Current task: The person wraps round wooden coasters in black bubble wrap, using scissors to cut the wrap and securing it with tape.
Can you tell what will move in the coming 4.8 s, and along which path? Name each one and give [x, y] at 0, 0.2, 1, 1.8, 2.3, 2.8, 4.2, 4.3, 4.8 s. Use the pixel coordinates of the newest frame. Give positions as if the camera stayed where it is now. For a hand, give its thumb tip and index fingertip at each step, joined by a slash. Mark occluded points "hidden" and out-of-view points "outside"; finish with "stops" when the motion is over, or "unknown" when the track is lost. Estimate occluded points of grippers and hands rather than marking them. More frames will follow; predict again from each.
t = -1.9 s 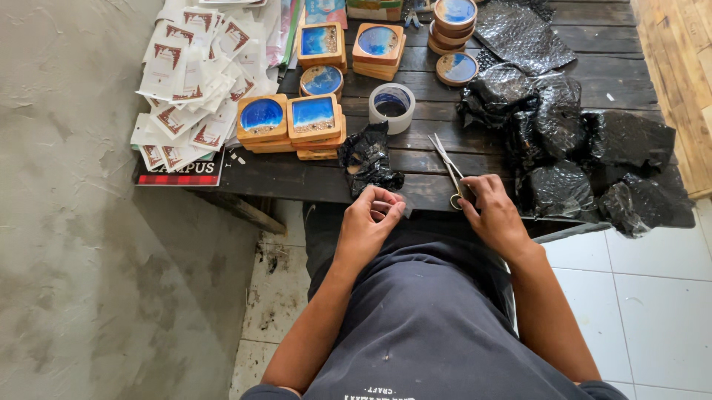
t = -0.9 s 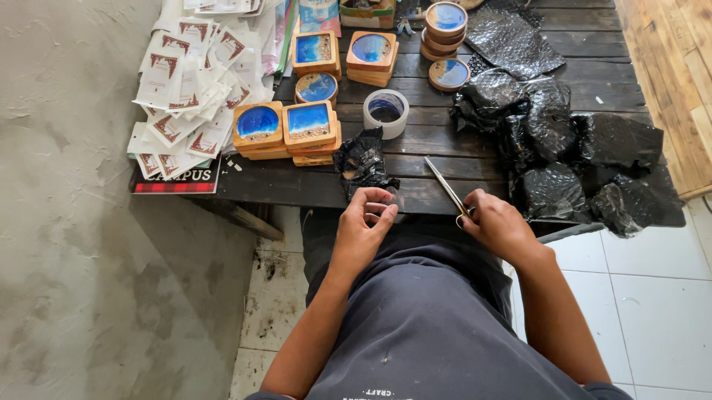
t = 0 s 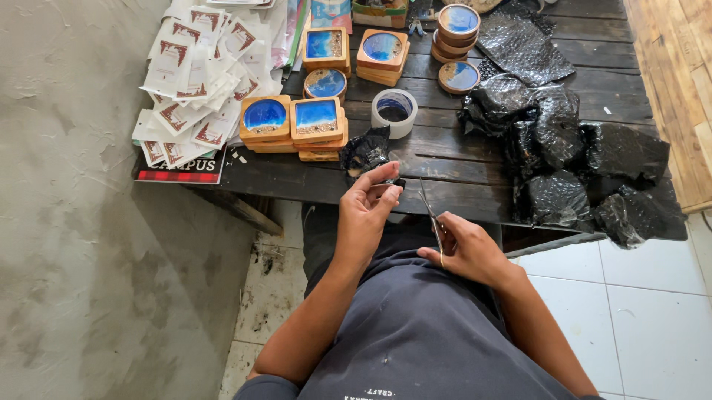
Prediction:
steel scissors with gold handles: [432, 218] [430, 215] [431, 212] [435, 209] [446, 183] [432, 161] [442, 165] stops
small piece of clear tape: [398, 174] [401, 176] [415, 188] [404, 184] hidden hidden hidden hidden hidden
left hand: [398, 188]/[394, 166] [401, 192]/[396, 167] [407, 199]/[409, 182] [409, 192]/[368, 143] [367, 175]/[320, 137] [367, 199]/[329, 160] [365, 206]/[342, 172] [361, 201]/[336, 169] [377, 190]/[341, 152]
right hand: [421, 255]/[434, 234] [420, 250]/[437, 235] [424, 250]/[435, 244] [446, 240]/[465, 227] [456, 222]/[467, 196] [450, 193]/[459, 163] [395, 198]/[390, 154] [394, 193]/[390, 147] [389, 191]/[393, 140]

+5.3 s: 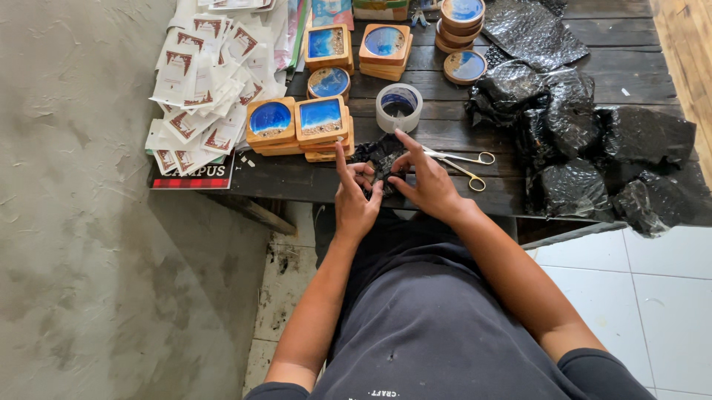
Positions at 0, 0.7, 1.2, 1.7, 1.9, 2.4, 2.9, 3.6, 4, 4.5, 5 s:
right hand: [392, 180]/[399, 132] [389, 181]/[400, 130] [387, 185]/[401, 131] [384, 183]/[396, 133] [384, 181]/[392, 133] [395, 173]/[404, 124] [398, 185]/[400, 181] [390, 177]/[404, 176] [391, 177]/[383, 162] stops

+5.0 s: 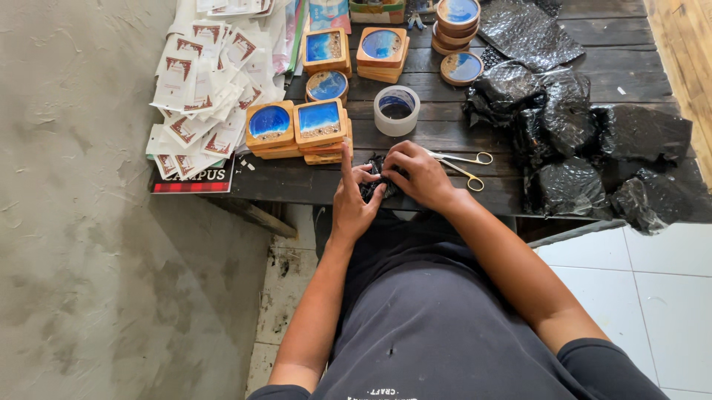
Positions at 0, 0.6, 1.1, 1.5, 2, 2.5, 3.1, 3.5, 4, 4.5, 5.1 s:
coaster bundled in black bubble wrap: [376, 177] [380, 175] [379, 179] [377, 178] [376, 179] [374, 178] [373, 180] [373, 178] [374, 178] [385, 188] [392, 198]
left hand: [384, 187]/[342, 146] [384, 188]/[341, 148] [384, 188]/[351, 150] [385, 188]/[363, 155] [378, 186]/[346, 148] [377, 185]/[343, 147] [376, 182]/[352, 145] [377, 185]/[353, 147] [373, 186]/[346, 148] [385, 209]/[370, 161] [388, 214]/[387, 193]
right hand: [385, 174]/[386, 167] [386, 184]/[383, 170] [379, 163]/[374, 145] [372, 158]/[372, 155] [383, 186]/[387, 175] [383, 186]/[388, 175] [377, 172]/[382, 163] [378, 178]/[380, 172] [378, 181]/[380, 175] [382, 189]/[381, 176] [397, 211]/[395, 185]

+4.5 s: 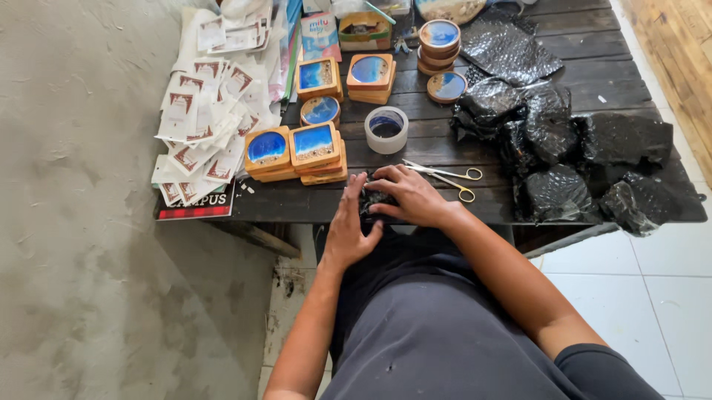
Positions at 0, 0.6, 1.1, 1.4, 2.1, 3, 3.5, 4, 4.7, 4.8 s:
coaster bundled in black bubble wrap: [375, 201] [381, 211] [709, 191] [668, 200] [646, 188] stops
black bubble wrap sheet: [512, 53] [512, 53] [512, 53] [512, 53] [512, 53] [557, 35] [567, 39] [469, 203] [393, 199] [398, 194]
roll of clear tape: [386, 129] [386, 129] [386, 129] [386, 129] [386, 129] [386, 129] [386, 129] [386, 129] [403, 118] [411, 114]
left hand: [376, 221]/[358, 175] [378, 226]/[377, 206] [399, 217]/[398, 193] [396, 212]/[399, 200] [383, 211]/[383, 220] [362, 217]/[367, 219] [381, 206]/[392, 199] [408, 212]/[408, 195] [342, 224]/[335, 219] [347, 227]/[343, 217]
right hand: [372, 203]/[371, 190] [387, 223]/[383, 197] outside [704, 195]/[709, 194] outside [573, 44]/[576, 37] outside [521, 145]/[524, 130] [407, 142]/[407, 130] [413, 131]/[417, 121]

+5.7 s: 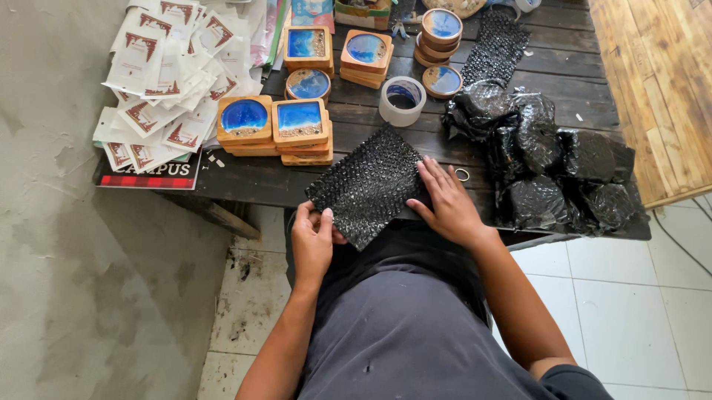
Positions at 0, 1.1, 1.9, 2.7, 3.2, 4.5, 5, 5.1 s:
steel scissors with gold handles: [457, 174] [462, 155] [469, 168] stops
black bubble wrap sheet: [370, 186] [391, 180] [401, 173] stops
round wooden coaster with blue resin: [308, 84] [308, 84] [308, 84] [303, 56] [313, 63] [370, 76] [358, 37] [368, 51]
round wooden coaster with blue resin: hidden hidden hidden [324, 89] [324, 89] [374, 103] [374, 93] [374, 93]
left hand: [329, 212]/[326, 204] [369, 234]/[365, 246] [311, 74]/[300, 84] [319, 58]/[296, 59] [335, 68]/[295, 55] [380, 102]/[359, 60] [382, 75]/[344, 36] [390, 74]/[346, 22]
right hand: [408, 202]/[415, 164] [434, 192]/[460, 163] [424, 196]/[421, 167] [420, 197]/[424, 168] [420, 198]/[423, 167] [421, 197]/[424, 167] [421, 199]/[424, 167] [425, 195]/[432, 161]

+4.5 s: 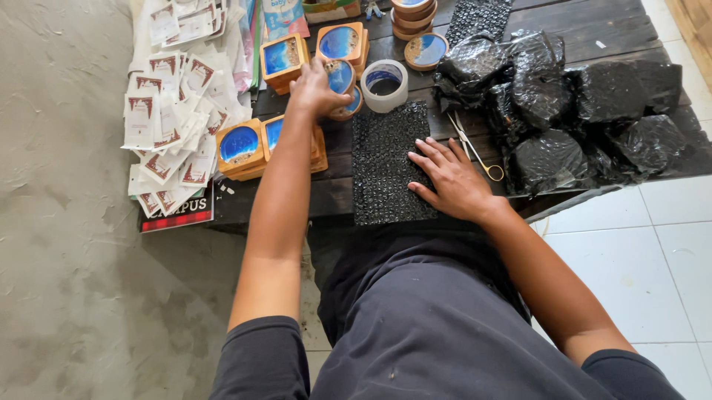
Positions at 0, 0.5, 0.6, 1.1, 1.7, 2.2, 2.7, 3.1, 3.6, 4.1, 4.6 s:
round wooden coaster with blue resin: [337, 77] [308, 45] [313, 59] [390, 166] [391, 173] [406, 170] [406, 172] [405, 166] [360, 117] [342, 180] [339, 145]
round wooden coaster with blue resin: [346, 102] [339, 95] [339, 95] [339, 95] [339, 95] [339, 95] [341, 93] [337, 91] [337, 91] [331, 90] [331, 56]
left hand: [354, 99]/[324, 63] [342, 74]/[297, 47] [342, 74]/[284, 38] [402, 196]/[375, 132] [362, 155]/[368, 151] [354, 110]/[341, 96] [348, 113]/[337, 93] [365, 96]/[341, 79] [349, 121]/[353, 128] [327, 183]/[336, 186] [331, 152]/[337, 150]
right hand: [411, 186]/[410, 154] [411, 188]/[408, 155] [412, 185]/[411, 148] [404, 173]/[403, 133] [407, 174]/[403, 142] [424, 173]/[421, 143] [422, 174]/[418, 146] [419, 171]/[417, 144] [411, 141]/[415, 108] [347, 114]/[338, 99] [348, 68]/[351, 65]

